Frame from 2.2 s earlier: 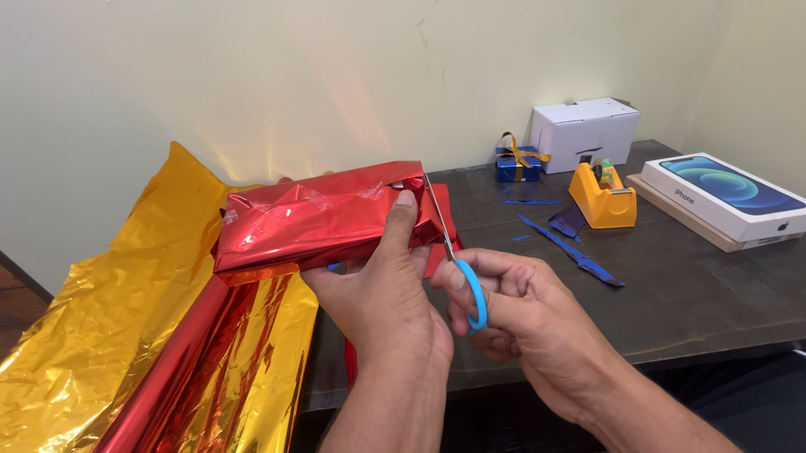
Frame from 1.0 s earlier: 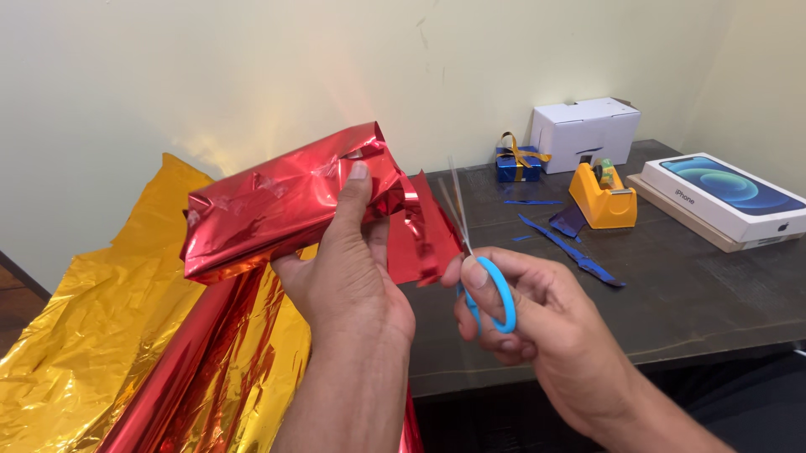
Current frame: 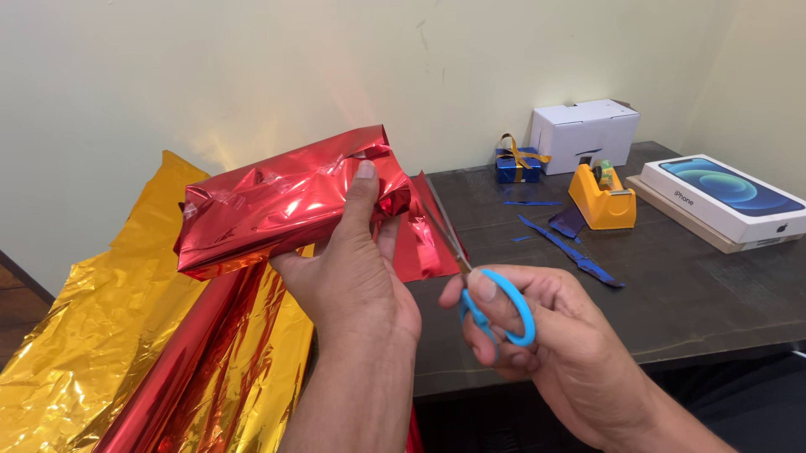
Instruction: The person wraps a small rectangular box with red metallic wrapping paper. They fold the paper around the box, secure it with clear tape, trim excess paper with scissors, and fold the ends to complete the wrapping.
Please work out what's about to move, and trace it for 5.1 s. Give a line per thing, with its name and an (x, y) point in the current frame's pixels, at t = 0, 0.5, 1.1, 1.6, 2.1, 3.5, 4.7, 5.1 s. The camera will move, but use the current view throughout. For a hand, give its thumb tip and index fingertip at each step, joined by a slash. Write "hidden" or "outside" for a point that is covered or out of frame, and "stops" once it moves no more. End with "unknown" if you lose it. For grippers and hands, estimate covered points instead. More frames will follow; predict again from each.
box wrapped in red metallic paper: (292, 203) (311, 203) (325, 207) (339, 206) (348, 205) (317, 192) (326, 194) (333, 201)
blue-handled scissors: (470, 274) (457, 256) (462, 258) (471, 247) (477, 242) (490, 219) stops
left hand: (369, 176)/(293, 186) (384, 174)/(314, 194) (400, 186)/(322, 197) (415, 189)/(334, 196) (429, 190)/(349, 193) (405, 199)/(316, 183) (425, 214)/(352, 168) (425, 218)/(357, 180)
right hand: (483, 280)/(447, 308) (463, 260)/(435, 287) (462, 266)/(435, 278) (464, 253)/(445, 277) (471, 245)/(455, 267) (520, 204)/(470, 250) (508, 203)/(482, 242) (499, 213)/(479, 249)

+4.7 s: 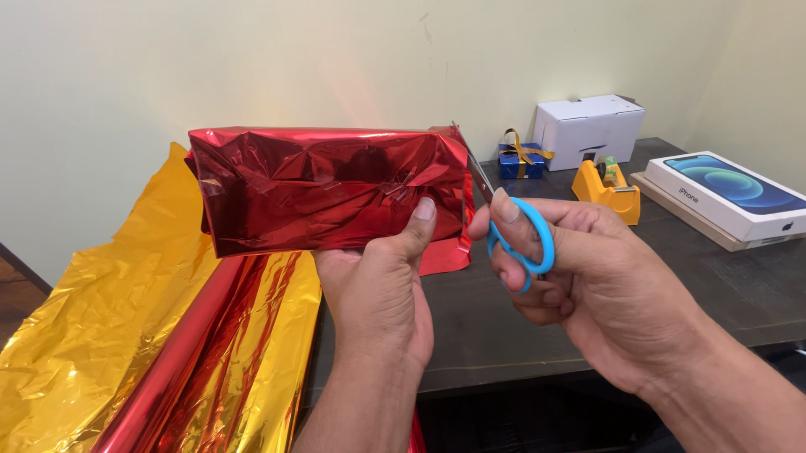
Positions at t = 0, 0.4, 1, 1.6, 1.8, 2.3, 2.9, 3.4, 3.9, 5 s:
box wrapped in red metallic paper: (330, 190) (336, 197) (352, 195) (378, 209) (388, 206) (409, 212) (418, 205) (409, 171) (444, 185) (440, 248)
blue-handled scissors: (499, 210) (496, 211) (518, 198) (545, 274) (544, 279) (542, 276) (543, 285) stops
left hand: (429, 211)/(356, 164) (429, 215)/(361, 176) (435, 216)/(390, 182) (404, 184)/(372, 170) (411, 182)/(374, 172) (433, 191)/(427, 194) (448, 202)/(455, 206) (462, 169)/(500, 182) (479, 195)/(497, 250) (411, 183)/(393, 175)
right hand: (513, 201)/(486, 240) (504, 211)/(483, 248) (526, 200)/(503, 229) (543, 295)/(564, 289) (543, 296)/(559, 286) (559, 293)/(548, 284) (479, 228)/(479, 195) (495, 133)/(505, 112) (488, 118)/(497, 109) (470, 182)/(462, 169)

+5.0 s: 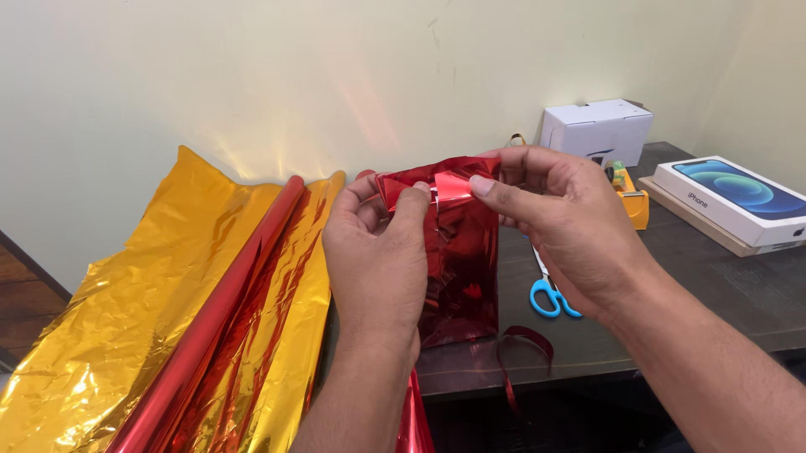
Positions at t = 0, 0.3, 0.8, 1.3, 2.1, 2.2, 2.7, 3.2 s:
box wrapped in red metallic paper: (447, 249) (452, 251) (455, 252) (462, 249) (467, 247) (466, 249) (475, 247) (467, 246)
left hand: (418, 184)/(401, 176) (420, 186)/(392, 175) (444, 177)/(420, 174) (449, 179)/(408, 177) (456, 177)/(408, 189) (453, 177)/(402, 194) (457, 171)/(406, 194) (446, 173)/(390, 184)
right hand: (477, 183)/(469, 170) (482, 183)/(478, 178) (476, 190)/(473, 184) (495, 173)/(501, 175) (491, 171)/(488, 188) (499, 161)/(489, 176) (483, 184)/(486, 183) (502, 207)/(471, 190)

